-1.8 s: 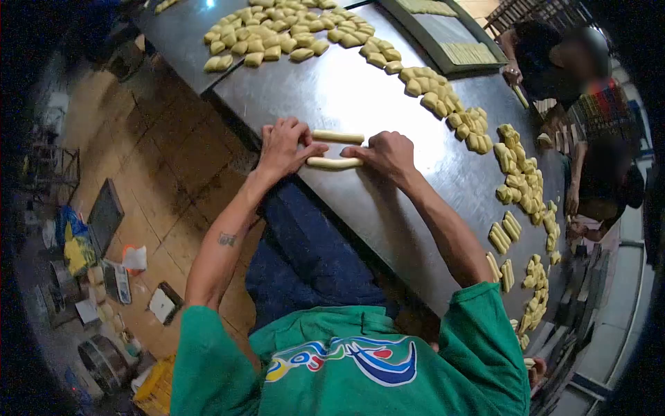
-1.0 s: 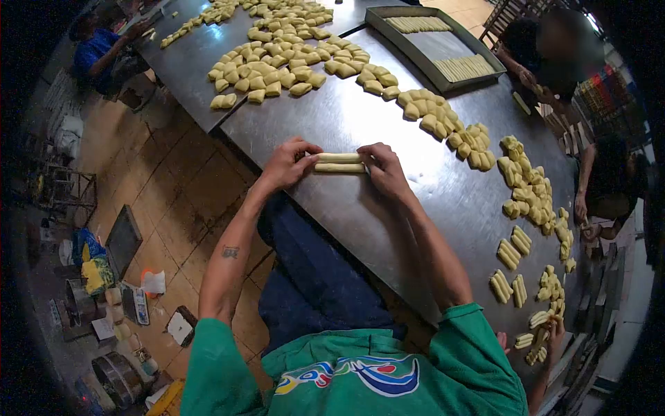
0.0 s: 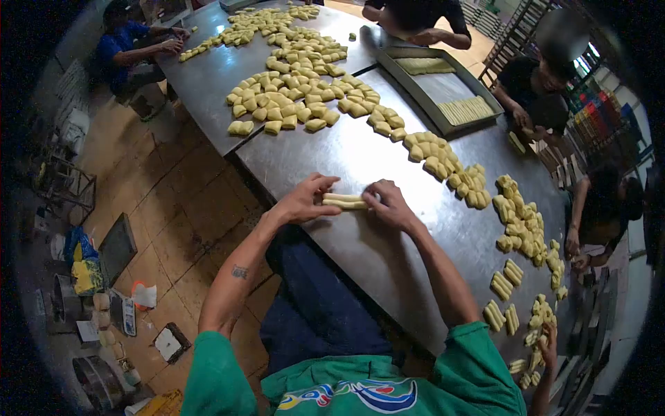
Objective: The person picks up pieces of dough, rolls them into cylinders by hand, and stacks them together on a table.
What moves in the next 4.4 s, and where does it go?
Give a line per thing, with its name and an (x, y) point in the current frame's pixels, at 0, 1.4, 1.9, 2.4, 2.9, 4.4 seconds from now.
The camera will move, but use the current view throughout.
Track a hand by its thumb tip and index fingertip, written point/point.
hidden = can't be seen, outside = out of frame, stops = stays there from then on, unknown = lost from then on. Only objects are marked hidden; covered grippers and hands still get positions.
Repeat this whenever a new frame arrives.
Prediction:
yellow dough piece: (315, 125) (331, 213) (357, 249) (350, 252) stops
left hand: (338, 208)/(338, 186) (331, 219)/(327, 204) (353, 239)/(355, 240) (352, 246)/(338, 241) (345, 242)/(327, 235) (348, 246)/(330, 234)
right hand: (365, 201)/(368, 197) (345, 213)/(340, 211) (361, 235)/(358, 244) (357, 249)/(369, 244) (363, 249)/(387, 255) (358, 244)/(389, 241)

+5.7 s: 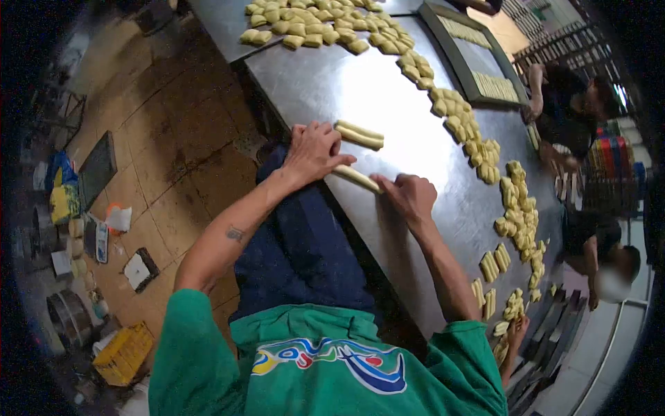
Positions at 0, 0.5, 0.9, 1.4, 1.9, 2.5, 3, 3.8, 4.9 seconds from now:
yellow dough roll: (359, 139) (359, 139) (359, 139) (358, 138) (355, 138) (369, 174) (472, 270) (463, 254) (463, 254)
yellow dough roll: (361, 131) (361, 131) (361, 131) (360, 131) (357, 130) (373, 167) (483, 266) (467, 251) (467, 251)
yellow dough piece: (356, 177) (361, 177) (364, 120) (364, 123) (361, 123) (375, 161) (488, 259) (471, 248) (471, 248)
yellow dough piece: (249, 36) (249, 36) (249, 36) (249, 36) (249, 36) (249, 36) (249, 36) (253, 36) (384, 180)
left hand: (353, 161)/(333, 152) (340, 175)/(345, 167) (347, 111)/(347, 106) (342, 120)/(347, 113) (348, 148)/(359, 112) (363, 179)/(355, 164) (409, 202)/(410, 208) (274, 40)/(270, 36) (385, 181)/(390, 168)
right hand: (374, 178)/(398, 193) (390, 193)/(388, 182) (390, 127)/(390, 121) (390, 134)/(389, 128) (364, 146)/(375, 116) (381, 185)/(391, 171) (497, 263)/(494, 256) (483, 238)/(485, 238) (396, 184)/(392, 176)

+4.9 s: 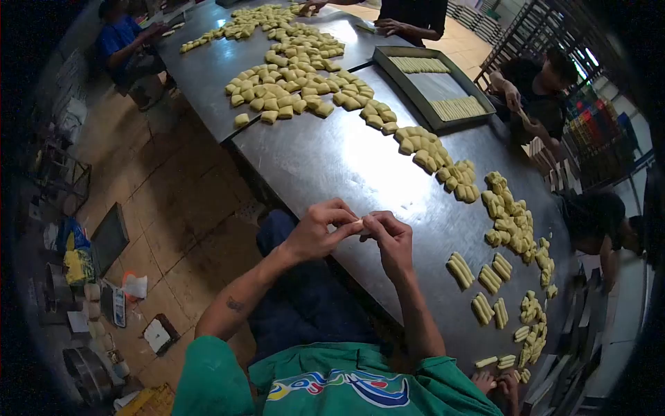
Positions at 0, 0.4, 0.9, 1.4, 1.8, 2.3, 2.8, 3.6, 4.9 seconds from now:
yellow dough piece: (359, 224) (353, 232) (347, 223) (344, 222) (345, 220) (345, 221) (346, 222) (347, 218) (344, 213)
left hand: (354, 224)/(357, 212) (351, 229)/(352, 228) (348, 222)/(339, 214) (343, 221)/(328, 213) (345, 220)/(327, 209) (337, 212)/(324, 204) (339, 216)/(325, 206) (345, 214)/(324, 202) (334, 207)/(320, 200)
right hand: (365, 224)/(362, 219) (360, 221)/(360, 231) (345, 219)/(355, 218) (345, 220)/(365, 225) (348, 223)/(376, 223) (356, 211)/(382, 222) (352, 219)/(384, 226) (349, 214)/(382, 210) (354, 207)/(380, 213)

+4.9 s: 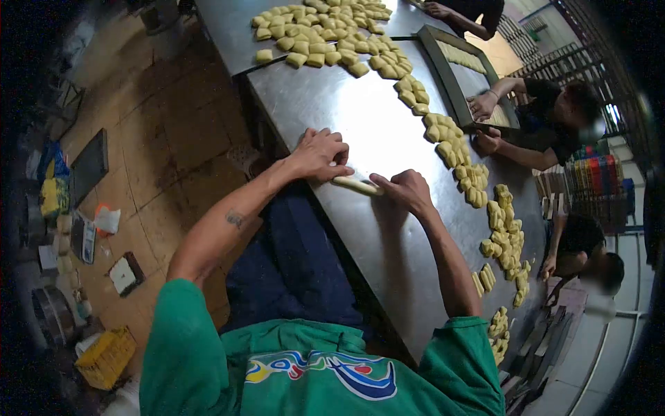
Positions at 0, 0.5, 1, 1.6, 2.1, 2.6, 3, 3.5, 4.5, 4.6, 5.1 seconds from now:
yellow dough piece: (356, 185) (362, 182) (367, 176) stops
yellow dough piece: (264, 56) (264, 56) (264, 56) (367, 111) (386, 193) (368, 222) (351, 211) (350, 213) (351, 210) stops
left hand: (351, 177)/(336, 165) (351, 172)/(347, 161) (359, 177)/(367, 162) (358, 114)/(361, 106) (384, 199)/(387, 186) (366, 211)/(366, 209) (353, 210)/(337, 197) (344, 209)/(331, 196) (349, 210)/(329, 193) (351, 205)/(334, 189) (353, 201)/(335, 182)
right hand: (371, 183)/(394, 195) (386, 182)/(395, 192) (390, 189)/(392, 183) (413, 177)/(405, 176) (387, 203)/(384, 192) (378, 205)/(377, 203) (362, 211)/(373, 212) (361, 218)/(377, 225) (354, 211)/(379, 209) (350, 207)/(381, 215) (354, 202)/(384, 208)

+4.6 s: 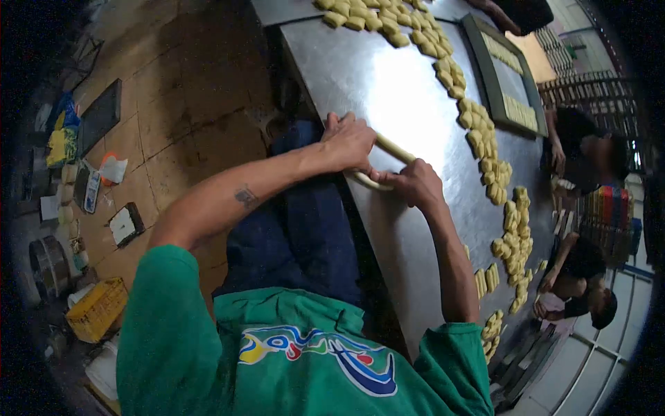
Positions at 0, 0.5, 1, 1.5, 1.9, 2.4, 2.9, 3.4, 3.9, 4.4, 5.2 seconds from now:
yellow dough piece: (372, 181) (374, 177) (376, 176) (373, 174) (372, 174) (377, 170) (407, 140) (402, 143) (407, 147) (401, 139) (401, 139)
left hand: (374, 176)/(358, 156) (377, 172)/(361, 149) (378, 169)/(360, 149) (371, 164)/(355, 146) (369, 163)/(355, 145) (372, 149)/(365, 136) (388, 133)/(390, 127) (384, 135)/(387, 129) (390, 149)/(400, 137) (413, 94)/(407, 77) (331, 20)/(319, 17)
right hand: (373, 178)/(403, 192) (378, 173)/(407, 186) (378, 172)/(407, 182) (384, 173)/(408, 189) (386, 173)/(409, 185) (402, 171)/(412, 182) (431, 169)/(430, 150) (423, 157)/(421, 151) (414, 166)/(421, 154) (433, 160)/(437, 160) (436, 155)/(434, 161)

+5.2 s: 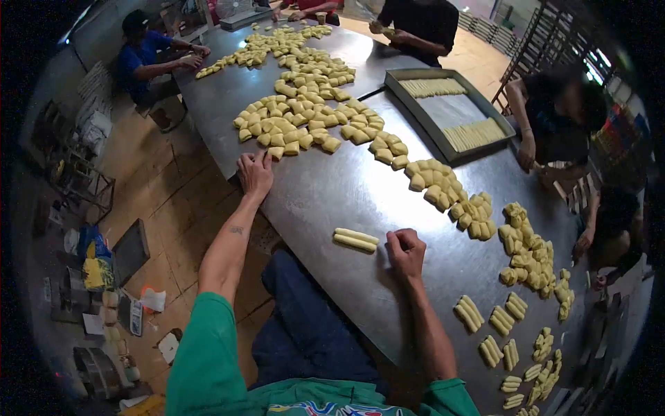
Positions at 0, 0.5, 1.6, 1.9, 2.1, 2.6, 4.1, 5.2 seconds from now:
yellow dough piece: (274, 153) (280, 154) (350, 283) (347, 284) (341, 284) (342, 282) (345, 278) (341, 273)
left hand: (271, 157)/(262, 157) (283, 155)/(279, 157) (347, 279)/(355, 275) (346, 275)/(347, 270) (342, 276)/(339, 269) (340, 279)/(322, 270) (329, 277)/(313, 266) (334, 266)/(319, 256)
right hand: (391, 235)/(393, 239) (398, 231)/(395, 237) (356, 274)/(361, 264) (351, 276)/(355, 281) (345, 274)/(355, 276) (345, 283)/(368, 287) (345, 286)/(362, 273) (350, 271)/(380, 268)

